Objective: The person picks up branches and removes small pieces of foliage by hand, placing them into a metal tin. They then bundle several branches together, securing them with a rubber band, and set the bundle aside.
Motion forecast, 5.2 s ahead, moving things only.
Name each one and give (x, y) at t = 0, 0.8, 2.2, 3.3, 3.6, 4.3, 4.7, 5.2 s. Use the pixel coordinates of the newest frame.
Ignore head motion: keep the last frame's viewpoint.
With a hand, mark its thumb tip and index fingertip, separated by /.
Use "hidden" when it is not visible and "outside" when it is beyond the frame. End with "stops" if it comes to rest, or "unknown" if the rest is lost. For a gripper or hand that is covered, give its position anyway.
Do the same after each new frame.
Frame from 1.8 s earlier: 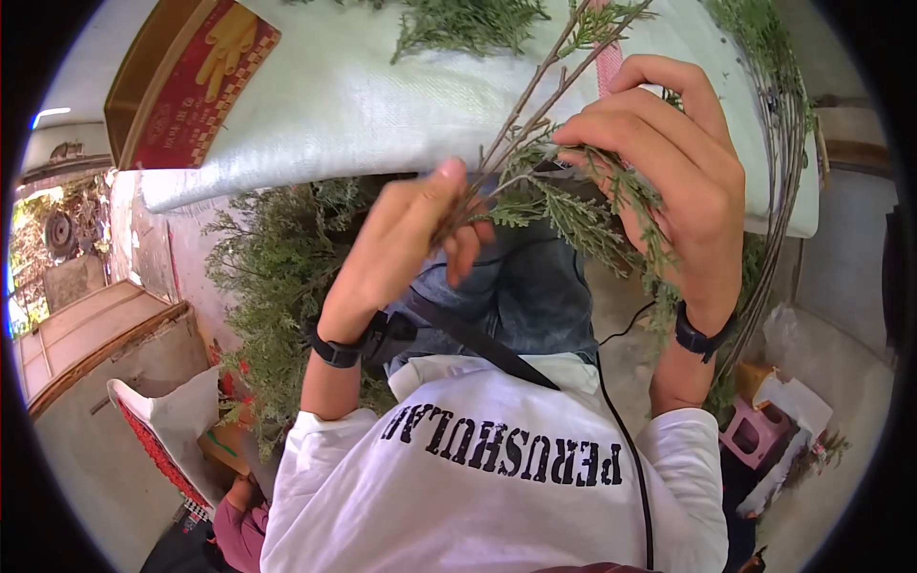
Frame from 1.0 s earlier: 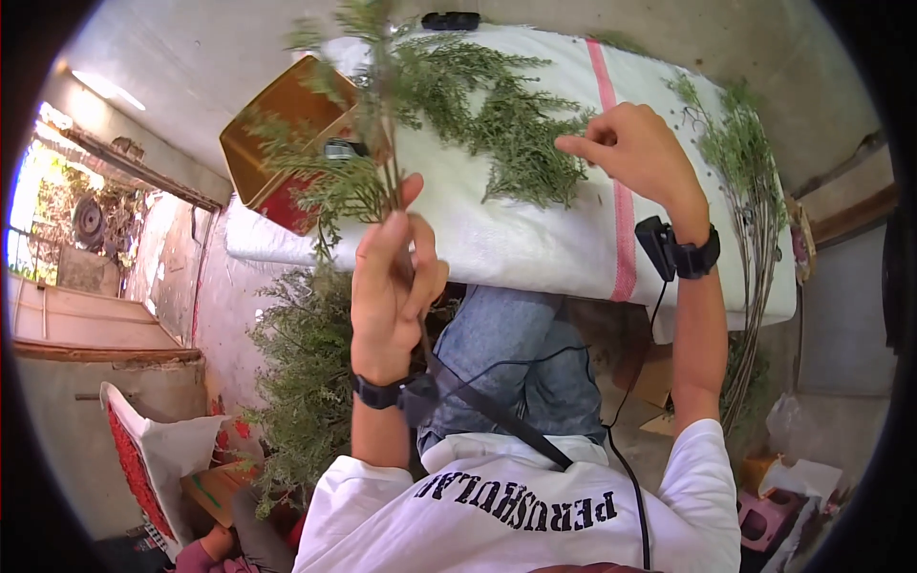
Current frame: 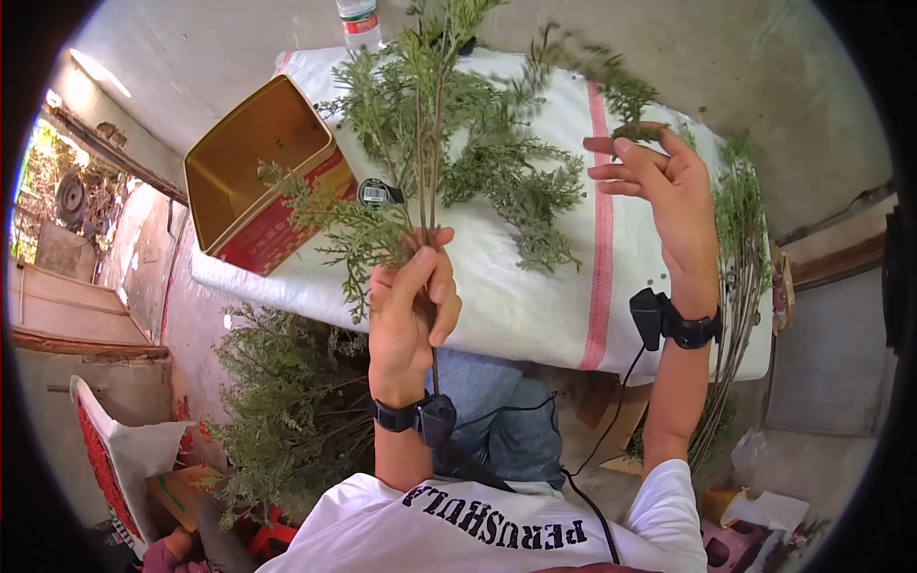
forked cypress branch with long brown stem: (427, 229) (437, 219) (478, 218) (478, 208) (480, 210) (477, 210) (465, 219) (457, 223)
small green cypress sprig: (619, 89) (593, 127) (569, 159) (574, 168) (568, 171) (556, 169) (553, 169) (601, 144)
left hand: (416, 252)/(443, 232) (431, 234)/(459, 221) (474, 233)/(486, 222) (482, 235)/(490, 251) (482, 235)/(497, 227) (481, 234)/(493, 250) (469, 229)/(486, 232) (457, 239)/(474, 217)
right hand: (632, 139)/(617, 133) (540, 182)/(526, 152) (509, 200)/(517, 138) (516, 199)/(518, 153) (512, 203)/(513, 164) (507, 202)/(503, 170) (504, 205)/(499, 162) (569, 162)/(556, 163)

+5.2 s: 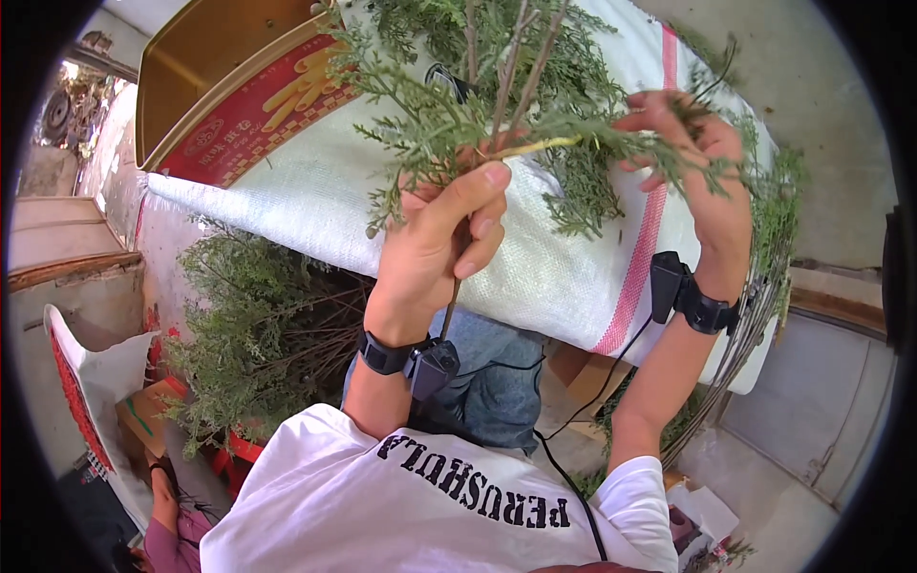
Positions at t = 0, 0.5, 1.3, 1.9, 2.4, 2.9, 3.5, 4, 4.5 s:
forked cypress branch with long brown stem: (494, 146) (561, 166) (575, 144) (565, 147) (566, 139) (561, 138) (544, 134) (273, 42) hidden
small green cypress sprig: (695, 107) (710, 102) (714, 127) (717, 137) (707, 135) (696, 135) (678, 98) hidden hidden
left hand: (493, 169)/(518, 142) (559, 169)/(592, 134) (577, 163)/(596, 152) (566, 166)/(563, 144) (560, 156)/(549, 142) (565, 158)/(555, 139) (564, 157)/(546, 136) (316, 49)/(341, 43) unknown
right hand: (654, 113)/(629, 106) (670, 105)/(640, 75) (667, 138)/(641, 90) (660, 143)/(635, 103) (645, 139)/(621, 103) (633, 138)/(612, 104) (653, 125)/(644, 88) (674, 137)/(680, 123) (621, 206)/(618, 183)

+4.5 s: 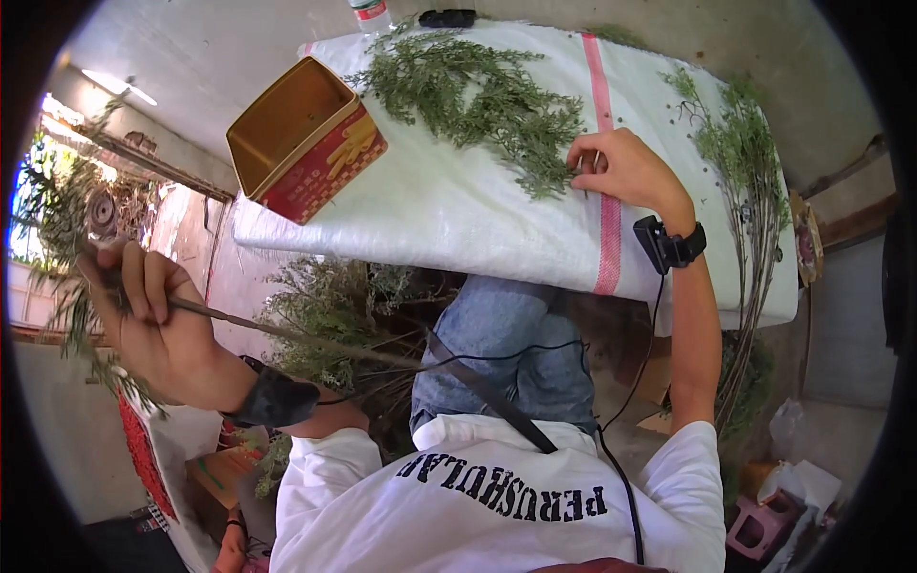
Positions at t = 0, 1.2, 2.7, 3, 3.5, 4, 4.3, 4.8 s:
forked cypress branch with long brown stem: (89, 258) (535, 274) (559, 283) stops
small green cypress sprig: (546, 169) (776, 301) (654, 254) (652, 254) (647, 251) (648, 255) (651, 258) (642, 252)
left hand: (84, 270)/(101, 265) (554, 286)/(542, 272) (546, 307)/(536, 301) stops
right hand: (585, 176)/(577, 162) (760, 274)/(757, 253) (612, 270)/(617, 262) (612, 271)/(618, 263) (607, 274)/(613, 265) (604, 277)/(612, 267) (605, 281)/(614, 270) (602, 272)/(610, 260)

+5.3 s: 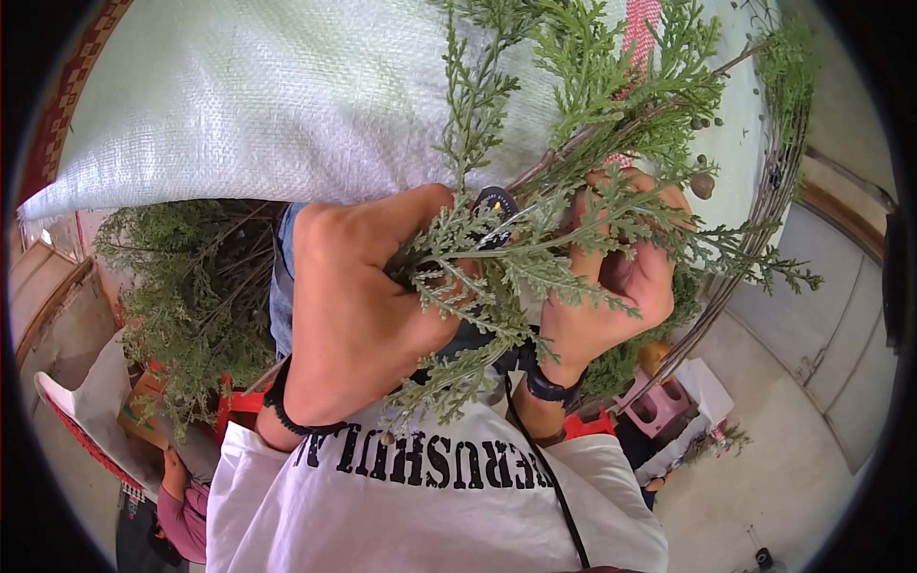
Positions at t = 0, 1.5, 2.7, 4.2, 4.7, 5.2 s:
forked cypress branch with long brown stem: (494, 198) (266, 332) (92, 347) (338, 356) (350, 352) (356, 347)
small green cypress sprig: hidden hidden (345, 52) (497, 452) (493, 355) (493, 343)
left hand: (456, 260)/(440, 241) (408, 488)/(412, 479) (98, 352)/(102, 352) (353, 380)/(345, 377) (366, 370)/(356, 358) (363, 368)/(360, 354)
right hand: (575, 197)/(596, 180) (363, 311)/(361, 274) outside (455, 470)/(459, 451) (432, 363)/(434, 347) (432, 354)/(433, 338)

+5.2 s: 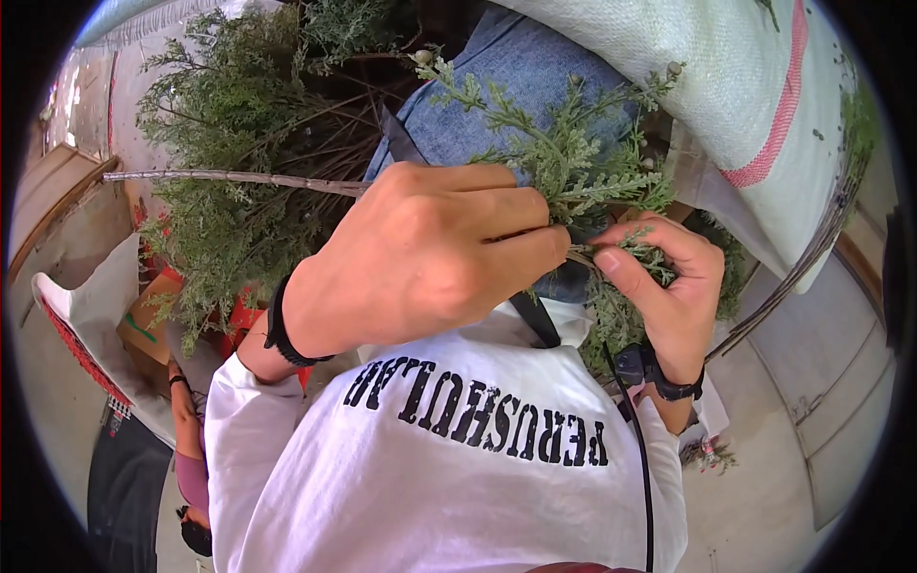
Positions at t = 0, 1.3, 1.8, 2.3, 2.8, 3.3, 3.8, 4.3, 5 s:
forked cypress branch with long brown stem: (530, 229) (523, 217) (521, 213) (517, 210) (540, 213) (520, 216) (529, 207) (544, 202) (592, 206)
small green cypress sprig: (645, 261) (632, 255) (631, 250) (626, 250) hidden hidden hidden hidden hidden
left hand: (524, 258)/(542, 234) (520, 252)/(535, 222) (512, 250)/(535, 214) (505, 244)/(527, 215) (531, 236)/(564, 216) (526, 233)/(549, 215) (543, 220)/(548, 206) (549, 219)/(557, 208) (603, 215)/(616, 195)
right hand: (596, 258)/(600, 240) (585, 243)/(591, 223) (580, 236)/(587, 216) (569, 235)/(577, 215) (653, 219)/(646, 167) (738, 134)/(735, 52) (765, 6)/outside unknown

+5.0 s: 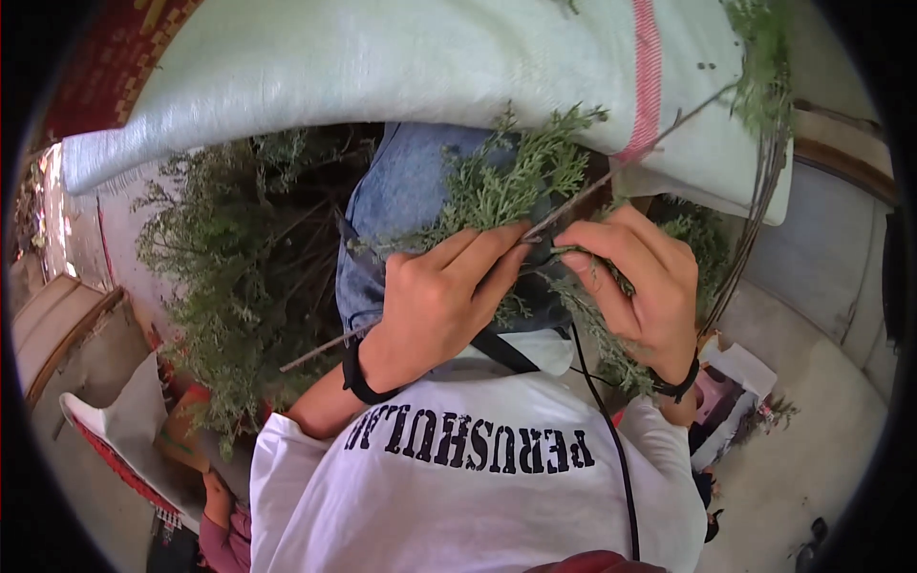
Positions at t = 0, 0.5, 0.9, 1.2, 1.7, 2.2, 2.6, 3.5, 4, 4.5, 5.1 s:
forked cypress branch with long brown stem: (502, 251) (507, 259) (506, 255) (511, 258) (506, 259) (503, 263) (488, 259) (519, 279) (486, 298) (522, 234) (581, 193)
small green cypress sprig: (613, 272) (600, 273) (603, 269) (599, 277) (591, 273) (578, 286) (585, 269) hidden hidden hidden hidden
left hand: (515, 254)/(518, 234) (516, 266)/(522, 240) (516, 262)/(522, 237) (517, 266)/(522, 240) (517, 266)/(517, 244) (510, 268)/(511, 247) (492, 270)/(488, 260) (493, 359)/(506, 255) (477, 357)/(507, 292) (516, 343)/(569, 304) (617, 210)/(638, 161)
right hand: (578, 261)/(579, 237) (561, 262)/(564, 242) (562, 260)/(564, 239) (561, 262)/(562, 244) (555, 264)/(552, 240) (554, 270)/(546, 247) (609, 280)/(618, 240) (604, 222)/(619, 197) (623, 174)/(639, 152) (688, 133)/(699, 116) (665, 145)/(675, 122)

